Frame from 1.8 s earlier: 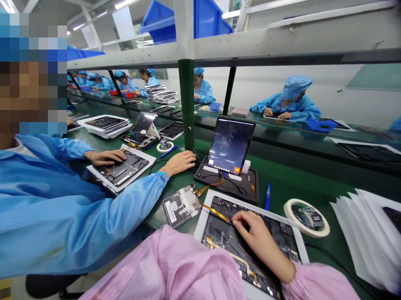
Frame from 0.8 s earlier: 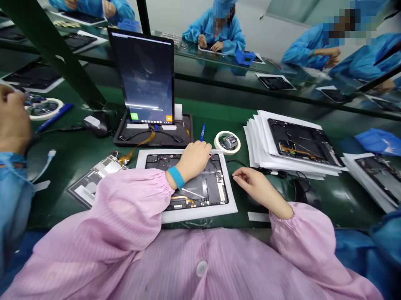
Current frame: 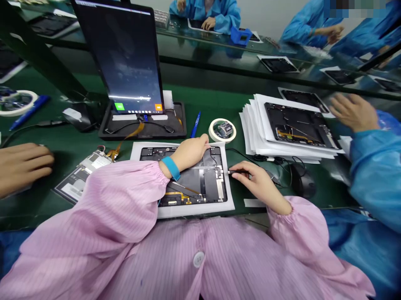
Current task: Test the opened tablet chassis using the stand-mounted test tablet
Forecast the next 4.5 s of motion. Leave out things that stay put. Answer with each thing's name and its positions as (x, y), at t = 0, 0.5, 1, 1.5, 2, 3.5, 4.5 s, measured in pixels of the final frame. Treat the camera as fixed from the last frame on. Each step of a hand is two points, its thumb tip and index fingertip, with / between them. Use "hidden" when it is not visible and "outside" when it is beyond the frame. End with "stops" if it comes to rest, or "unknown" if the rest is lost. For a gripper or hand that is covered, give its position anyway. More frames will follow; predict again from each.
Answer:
black test cable with plug: (237, 172) (232, 173) (236, 175) (229, 175) (235, 176) (228, 174) (228, 174)
left hand: (210, 146)/(206, 145) (211, 147)/(208, 147) (216, 146)/(215, 142) (214, 149)/(207, 152) (213, 150)/(206, 153) (196, 134)/(191, 135) (145, 113)/(134, 104)

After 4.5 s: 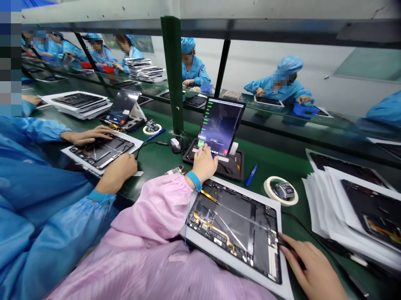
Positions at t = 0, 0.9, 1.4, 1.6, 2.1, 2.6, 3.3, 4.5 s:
left hand: (217, 156)/(210, 148) (214, 152)/(212, 139) (230, 169)/(231, 155) (254, 199)/(253, 193) (232, 167)/(229, 155) (227, 158)/(222, 146) (216, 148)/(212, 135) (264, 202)/(255, 200)
right hand: (283, 251)/(279, 237) (284, 251)/(280, 237) (285, 252)/(281, 239) (286, 255)/(280, 239) (282, 249)/(277, 238) (281, 250)/(278, 237) (281, 249)/(277, 238) (289, 249)/(281, 246)

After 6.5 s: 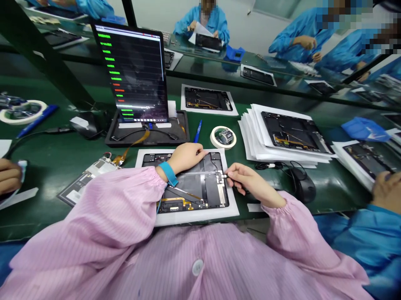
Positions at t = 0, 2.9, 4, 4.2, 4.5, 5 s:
black test cable with plug: (229, 176) (232, 184) stops
left hand: (208, 151)/(200, 157) (149, 109)/(138, 86) (198, 145)/(196, 146) (201, 150)/(195, 149) (198, 150)/(193, 150) (207, 150)/(199, 154)

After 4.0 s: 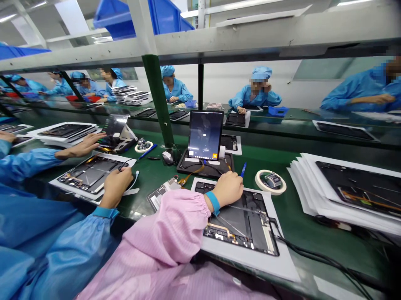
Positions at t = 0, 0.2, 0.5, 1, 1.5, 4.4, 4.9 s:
left hand: (242, 185)/(240, 185) (244, 190)/(237, 189) (241, 190)/(236, 189) (251, 191)/(241, 194) stops

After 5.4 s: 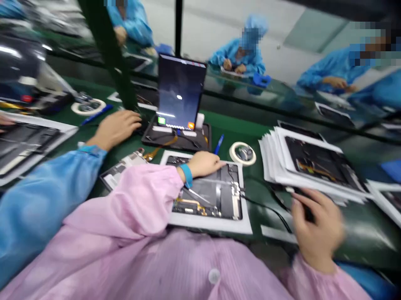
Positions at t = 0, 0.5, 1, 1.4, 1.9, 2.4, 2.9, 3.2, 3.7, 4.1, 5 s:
blue pen: (219, 145) (219, 145) (219, 145) (225, 143) (238, 138) (262, 185) (260, 183) (260, 183) (222, 150) stops
black computer mouse: (308, 208) (324, 219) stops
left hand: (227, 166)/(216, 169) (227, 166)/(216, 170) (228, 166)/(217, 168) (217, 134)/(216, 135) (163, 123)/(159, 121) (198, 156)/(194, 154) (203, 180)/(198, 173) (204, 181)/(198, 173) (187, 183)/(182, 178) (185, 178)/(183, 179) (183, 175)/(183, 177)
right hand: (284, 206)/(280, 195) (245, 193)/(242, 193) (247, 191)/(247, 196) (237, 157)/(230, 153) (236, 141)/(237, 140) (245, 175)/(245, 174) (237, 179)/(239, 182) (238, 180)/(241, 184) (227, 143)/(222, 138) (230, 128)/(235, 123) (250, 198)/(256, 200)

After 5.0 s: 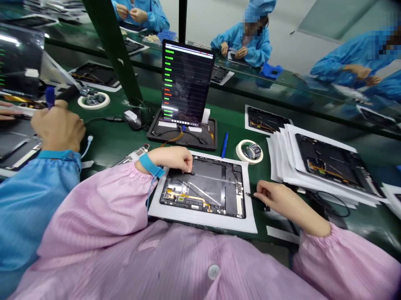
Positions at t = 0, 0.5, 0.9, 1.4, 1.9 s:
orange flex ribbon cable: (187, 172) (186, 169) (189, 149) (158, 150) hidden
left hand: (188, 171)/(188, 173) (192, 168)/(190, 170) (196, 153)/(195, 151) (197, 155)/(196, 155) (197, 151)/(195, 151)
right hand: (255, 194)/(261, 197) (251, 190)/(258, 198) (246, 185)/(250, 188) (248, 184)/(254, 183) (251, 178)/(247, 175)

